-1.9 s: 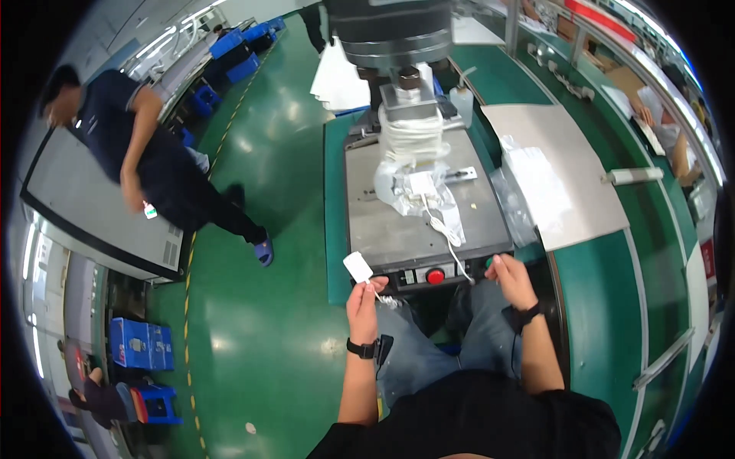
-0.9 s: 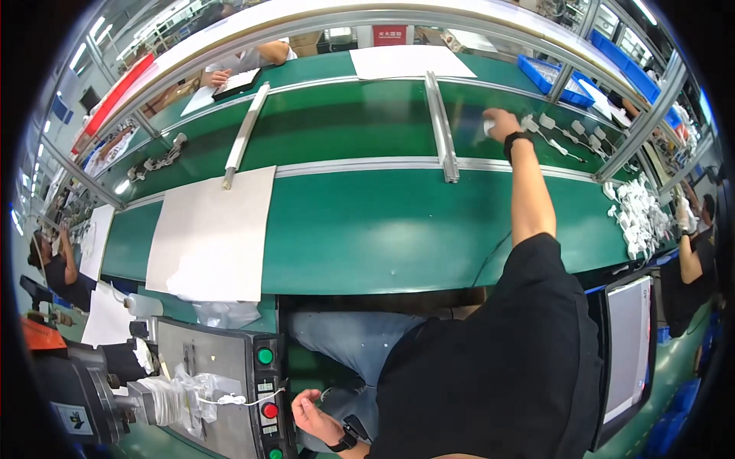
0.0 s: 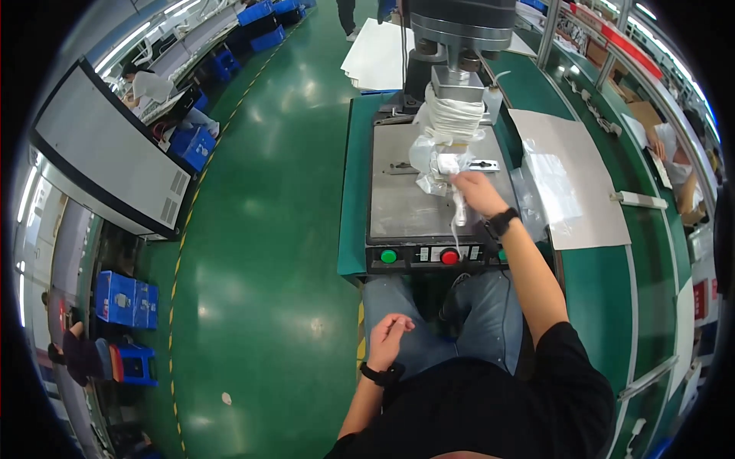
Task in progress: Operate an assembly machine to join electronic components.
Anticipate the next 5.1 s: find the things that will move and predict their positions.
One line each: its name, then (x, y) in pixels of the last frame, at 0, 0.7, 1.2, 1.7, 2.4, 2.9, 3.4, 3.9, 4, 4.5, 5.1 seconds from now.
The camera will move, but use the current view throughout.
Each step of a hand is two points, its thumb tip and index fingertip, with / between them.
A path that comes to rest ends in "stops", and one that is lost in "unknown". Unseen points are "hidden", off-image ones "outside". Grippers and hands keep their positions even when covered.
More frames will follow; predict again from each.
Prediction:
small white cloth: (463, 107) (463, 107) (463, 107) (463, 107) (463, 107) (454, 105) (447, 104) (487, 202) (471, 215) (490, 192) hidden
left hand: (405, 319)/(411, 319) (493, 314)/(495, 318) (430, 272)/(428, 265) (406, 228)/(379, 203) (410, 231)/(376, 200) (424, 237)/(380, 201) (426, 239)/(384, 203) (432, 232)/(407, 205) (444, 234)/(425, 213) (458, 213)/(450, 203) (452, 214)/(428, 171)
right hand: (455, 181)/(458, 192) (668, 409)/(667, 413) (563, 228)/(561, 215) (581, 220)/(576, 202) (661, 354)/(663, 342) (495, 134)/(493, 129) (471, 112)/(472, 109) (490, 216)/(496, 210) (478, 226)/(483, 217) (492, 189)/(488, 185) (448, 158)/(443, 145)

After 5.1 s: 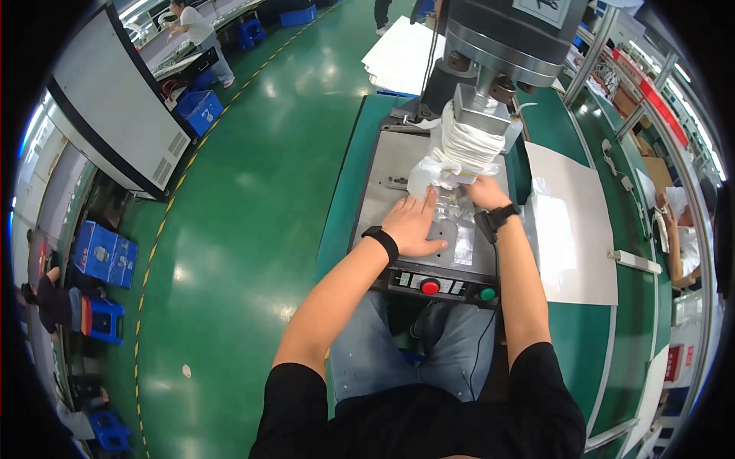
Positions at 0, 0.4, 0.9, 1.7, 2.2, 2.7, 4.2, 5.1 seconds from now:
white power adapter with cable: hidden hidden hidden (623, 377) (623, 377) (619, 385) (453, 194) (456, 199)
small white cloth: hidden hidden hidden (482, 167) (471, 156) stops
left hand: (443, 242)/(428, 191) (445, 247)/(428, 193) (441, 250)/(427, 189) (443, 245)/(427, 188) (428, 229)/(424, 186) (414, 239)/(405, 200) (388, 326)/(386, 328) (369, 278)/(373, 277)
right hand: (452, 181)/(449, 166) (448, 185)/(446, 172) (443, 176)/(444, 164) (470, 158)/(469, 143) (521, 296)/(520, 287) (610, 388)/(613, 388) (437, 212)/(450, 190) (492, 292)/(484, 304)

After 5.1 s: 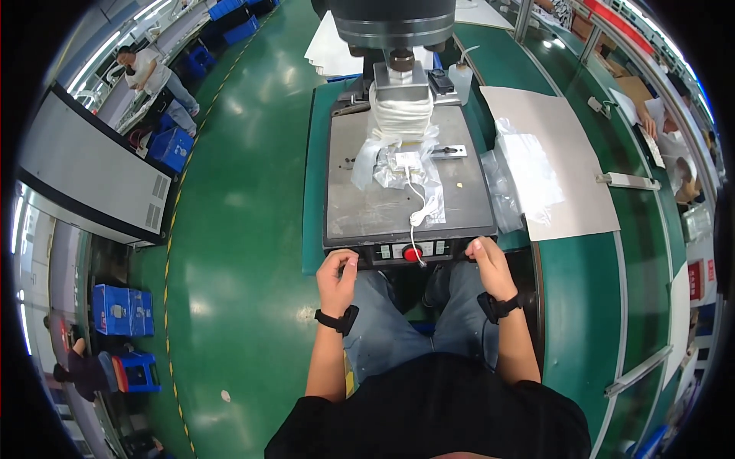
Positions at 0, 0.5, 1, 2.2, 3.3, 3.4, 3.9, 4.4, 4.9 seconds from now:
white power adapter with cable: (408, 161) (408, 161) (408, 161) (332, 294) (475, 254) (615, 257) (634, 407) hidden hidden
white power adapter with cable: (595, 104) (595, 104) (639, 255) (412, 153) (405, 160) (405, 160) (405, 160) (405, 160) (423, 163)
left hand: (352, 260)/(355, 258) (388, 258)/(393, 260) (386, 200)/(392, 192) (350, 308)/(363, 319) (434, 287)/(442, 280) (462, 295)/(469, 283) (440, 299)/(445, 301) (429, 305)/(431, 306) (350, 262)/(346, 255)
right hand: (476, 244)/(473, 258) (569, 230)/(578, 235) (631, 256)/(639, 248) (409, 152)/(413, 141) (448, 286)/(448, 267) (578, 294)/(585, 261) (636, 405)/(643, 402) (488, 192)/(494, 200) (434, 176)/(438, 187)

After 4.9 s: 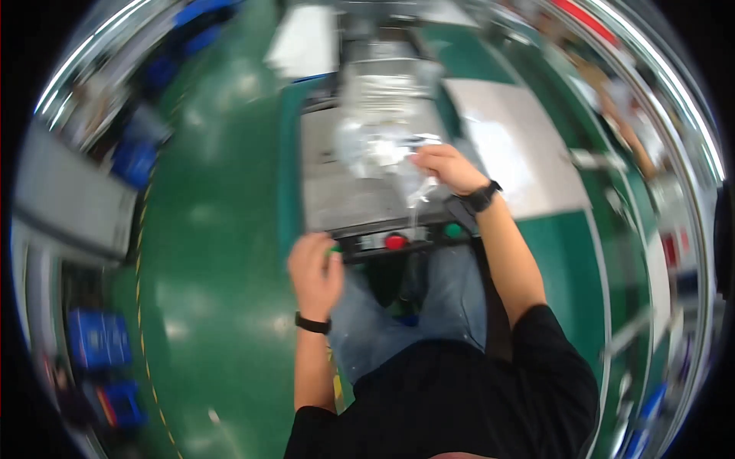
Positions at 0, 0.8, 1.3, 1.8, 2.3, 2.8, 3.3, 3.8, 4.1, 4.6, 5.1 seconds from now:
white power adapter with cable: (402, 151) (649, 342) hidden hidden hidden hidden hidden hidden hidden hidden hidden
white power adapter with cable: hidden (613, 209) (612, 212) (600, 195) (381, 144) (383, 149) (385, 149) (385, 149) (385, 149) (380, 153) (413, 158)
left hand: (333, 257)/(328, 250) (327, 217)/(312, 200) (330, 221)/(318, 202) (344, 220)/(326, 201) (324, 245)/(300, 224) (324, 256)/(303, 233) stops
right hand: (412, 164)/(417, 175) (644, 333)/(645, 339) (608, 219)/(610, 222) (608, 204)/(594, 195) (379, 157)/(385, 150) (377, 170)/(385, 146) (444, 218)/(450, 230) (435, 243)/(441, 245) (431, 244)/(438, 245) (377, 183)/(391, 185) (428, 158)/(442, 173)

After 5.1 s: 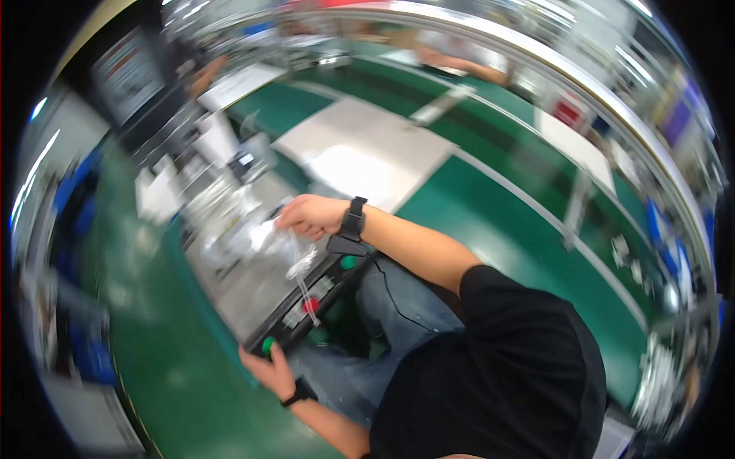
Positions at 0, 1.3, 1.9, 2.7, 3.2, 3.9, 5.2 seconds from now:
left hand: (272, 345)/(240, 344) (275, 313)/(227, 298) (281, 310)/(229, 295) stops
right hand: (281, 223)/(299, 226) (327, 242)/(321, 231) (330, 250)/(321, 233) (341, 263)/(321, 235) stops

